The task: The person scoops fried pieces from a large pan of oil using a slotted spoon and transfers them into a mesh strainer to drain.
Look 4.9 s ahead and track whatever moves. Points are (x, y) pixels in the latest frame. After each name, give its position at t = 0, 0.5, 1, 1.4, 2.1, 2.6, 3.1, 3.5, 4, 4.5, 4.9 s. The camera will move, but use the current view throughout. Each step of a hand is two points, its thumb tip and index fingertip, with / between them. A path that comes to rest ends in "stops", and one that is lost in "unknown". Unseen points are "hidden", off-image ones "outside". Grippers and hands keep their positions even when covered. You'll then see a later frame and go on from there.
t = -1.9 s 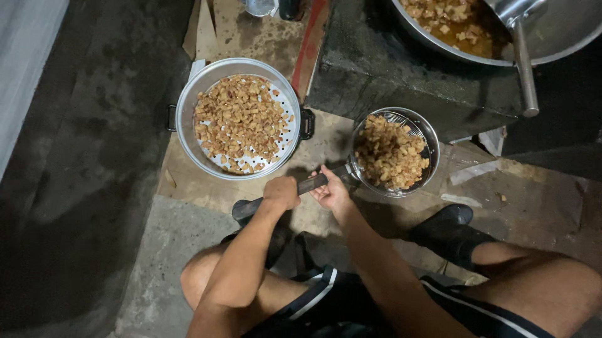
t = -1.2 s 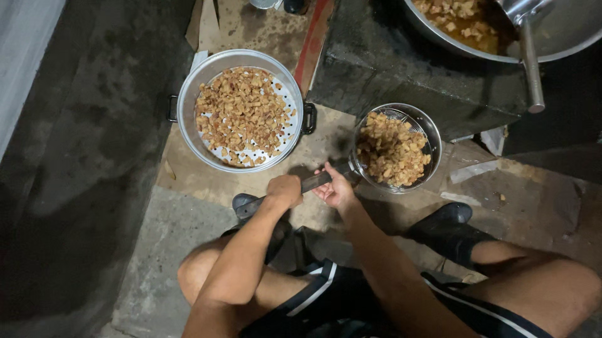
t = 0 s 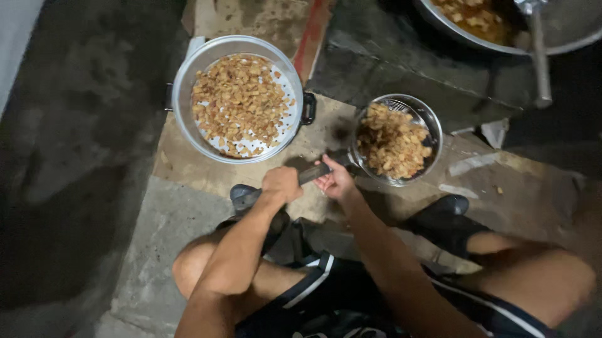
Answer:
wire mesh strainer with dark handle: (382, 146) (386, 144) (382, 145) (383, 145) (386, 142) (382, 141) (392, 137) (390, 136) (384, 141) (385, 129) (369, 126)
left hand: (296, 193)/(290, 186) (291, 196)/(289, 188) (291, 198)/(291, 188) (292, 199)/(290, 190) (290, 199)/(290, 190) (291, 197)/(291, 187) (291, 197)/(291, 188) (290, 199)/(291, 190) (291, 198)/(294, 187) (291, 196)/(288, 188) (278, 202)/(276, 189)
right hand: (324, 157)/(322, 163) (323, 159)/(321, 163) (321, 159)/(317, 163) (322, 159)/(318, 167) (324, 160)/(320, 166) (323, 159)/(320, 163) (325, 159)/(322, 165) (325, 159)/(320, 170) (325, 157)/(322, 164) (325, 151)/(323, 161) (308, 154)/(304, 159)

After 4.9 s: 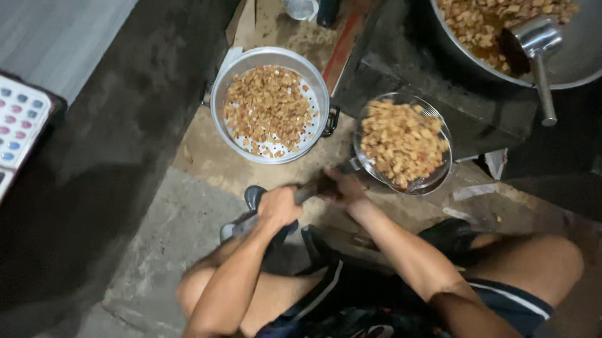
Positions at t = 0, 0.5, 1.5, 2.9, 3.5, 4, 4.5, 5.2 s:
wire mesh strainer with dark handle: (390, 148) (312, 104) (419, 183) (394, 158) (397, 160) (394, 166) (386, 160) (387, 159)
long-handled steel ladle: (536, 44) (536, 44) (536, 44) (477, 32) (478, 14) (564, 53) (476, 142) (470, 156)
left hand: (296, 204)/(295, 192) (285, 198)/(284, 201) (339, 242)/(330, 228) (312, 168)/(303, 157) (309, 163)/(301, 155) (299, 168)/(294, 163) (291, 169)/(287, 165) (296, 173)/(290, 162)
right hand: (327, 167)/(322, 171) (282, 155)/(280, 160) (437, 159)/(435, 150) (449, 85)/(448, 86) (485, 63)/(476, 70) (558, 146)/(542, 142) (473, 238)/(467, 227) (455, 243)/(465, 229)

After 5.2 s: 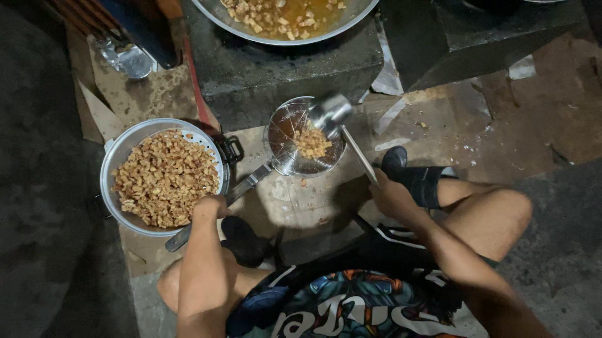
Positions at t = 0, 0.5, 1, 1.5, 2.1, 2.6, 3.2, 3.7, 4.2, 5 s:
wire mesh strainer with dark handle: (295, 146) (302, 150) (302, 156) (303, 153) (304, 158) (300, 154) (301, 151) stops
long-handled steel ladle: (332, 117) (314, 46) outside (273, 1) outside (285, 5) outside (296, 17) (323, 122) (329, 135)
left hand: (230, 215)/(221, 208) (230, 216)/(226, 210) (235, 220)/(230, 217) (233, 211)/(228, 211) (237, 202)/(231, 217) (233, 217)/(229, 216) (229, 216)/(225, 212) (230, 216)/(224, 213) stops
right hand: (373, 188)/(376, 171) (415, 138)/(399, 138) (294, 3)/outside (352, 25)/(333, 4) (376, 10)/outside (328, 61)/(334, 64) (300, 39)/(306, 41) (376, 95)/(369, 94) (371, 180)/(364, 174) (373, 200)/(373, 184)

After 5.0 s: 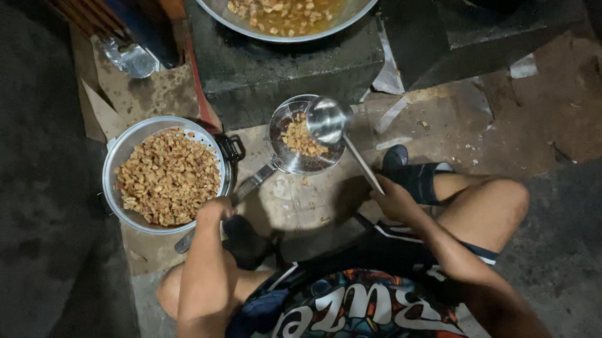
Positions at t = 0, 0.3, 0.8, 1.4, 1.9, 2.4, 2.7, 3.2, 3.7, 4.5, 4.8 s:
long-handled steel ladle: (329, 124) (339, 104) outside outside outside outside outside outside (310, 70) (323, 100) (327, 116)
left hand: (235, 213)/(226, 211) (238, 213)/(228, 211) (238, 220)/(233, 215) (230, 217)/(227, 209) (234, 213)/(230, 199) (237, 213)/(233, 202) (237, 211)/(234, 208) (234, 206)/(230, 203) (233, 209)/(229, 208) stops
right hand: (374, 190)/(373, 174) (413, 177)/(401, 177) outside outside (321, 34)/(327, 34) (267, 27)/(273, 30) (278, 21)/(284, 24) (341, 43)/(345, 44) (393, 142)/(382, 136) (375, 181)/(375, 159) (378, 170)/(376, 175)

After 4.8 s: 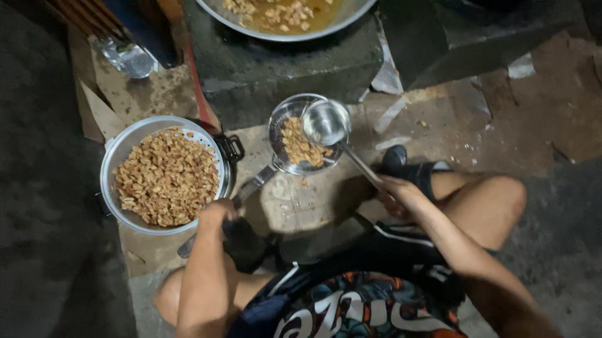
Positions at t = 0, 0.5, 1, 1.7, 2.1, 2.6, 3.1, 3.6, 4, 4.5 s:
long-handled steel ladle: (328, 126) outside outside outside outside (297, 26) (324, 115) (323, 115) (326, 116) (330, 7)
left hand: (231, 221)/(228, 217) (233, 223)/(231, 217) (235, 224)/(232, 218) (233, 223)/(231, 216) (232, 218)/(231, 212) (225, 213)/(224, 205) (226, 215)/(223, 209) (223, 213)/(223, 207) (224, 215)/(223, 210) (229, 218)/(228, 212)
right hand: (380, 181)/(377, 186) (398, 52)/(397, 58) (343, 30)/(348, 26) (278, 38)/(280, 39) (291, 33)/(297, 36) (380, 102)/(381, 98) (373, 175)/(366, 171) (368, 181)/(367, 161) (373, 185)/(370, 170) (408, 107)/(400, 101)

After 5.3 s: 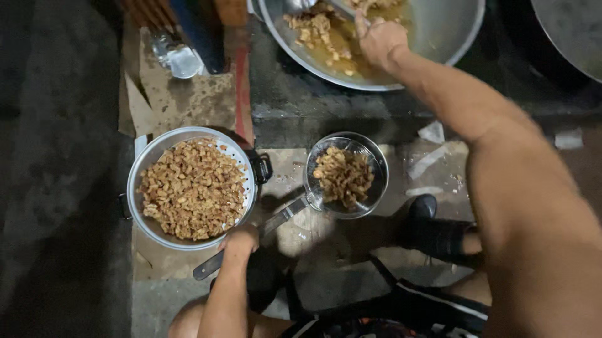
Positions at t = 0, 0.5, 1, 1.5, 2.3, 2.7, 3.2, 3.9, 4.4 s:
long-handled steel ladle: (307, 4) (370, 45) (414, 15) (341, 33) (321, 19) (373, 54) (382, 147) (387, 159) (380, 169)
left hand: (252, 251)/(250, 239) (251, 250)/(247, 241) (252, 247)/(248, 237) (252, 246)/(250, 236) (251, 246)/(248, 239) (247, 239)/(246, 231) (248, 245)/(246, 238) stops
right hand: (369, 38)/(360, 17) (433, 85)/(424, 60) (427, 74)/(435, 70) (352, 87)/(360, 103) (348, 60)/(348, 66) (429, 124)/(417, 124) (442, 238)/(431, 233) (419, 248)/(423, 227) (415, 251)/(412, 235)

